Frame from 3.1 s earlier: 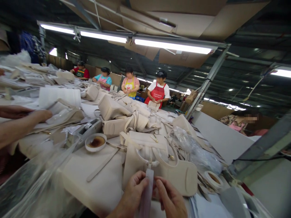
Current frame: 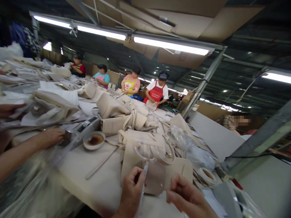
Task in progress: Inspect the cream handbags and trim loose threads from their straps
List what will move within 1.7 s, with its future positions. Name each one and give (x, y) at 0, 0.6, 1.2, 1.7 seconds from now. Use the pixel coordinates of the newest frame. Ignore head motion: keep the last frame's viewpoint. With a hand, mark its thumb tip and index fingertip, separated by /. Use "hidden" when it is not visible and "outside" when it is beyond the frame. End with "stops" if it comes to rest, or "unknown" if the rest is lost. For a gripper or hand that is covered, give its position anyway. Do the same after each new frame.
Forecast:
white wrapping paper sheet: (143, 185) (143, 175) (140, 188) (139, 188)
left hand: (147, 171)/(145, 181) (143, 175)/(144, 171) (144, 173)/(139, 178) (142, 175)/(134, 179)
right hand: (162, 187)/(168, 188) (146, 172)/(151, 173) (143, 171)/(146, 173) (147, 169)/(142, 170)

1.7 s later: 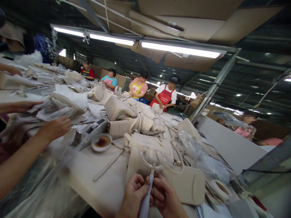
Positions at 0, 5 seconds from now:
cream handbag with flap and gold clasp: (152, 162) (162, 166)
left hand: (150, 182)/(141, 186) (156, 145)/(157, 139)

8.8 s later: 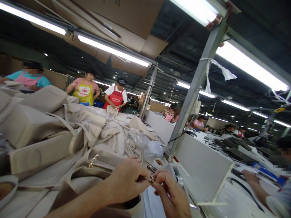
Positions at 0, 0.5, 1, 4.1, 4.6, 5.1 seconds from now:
cream handbag with flap and gold clasp: (100, 182) (98, 186) (98, 189) (109, 178) (107, 178) (104, 179)
left hand: (144, 182)/(139, 188) (145, 179)/(143, 184) (147, 184)/(144, 192) (97, 164)/(103, 161) (76, 175)/(76, 164) (84, 188)/(95, 188)

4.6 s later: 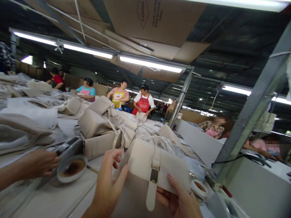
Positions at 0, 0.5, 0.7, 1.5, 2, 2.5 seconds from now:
left hand: (130, 166)/(129, 158) (140, 180)/(145, 183) (139, 180)/(144, 181) (149, 187)/(150, 190) (152, 184)/(148, 193) (150, 196)/(150, 194)
right hand: (166, 170)/(161, 168) (163, 173)/(159, 165) (163, 174)/(158, 165) (164, 177)/(157, 173) (164, 177)/(155, 174) (160, 178)/(156, 178)

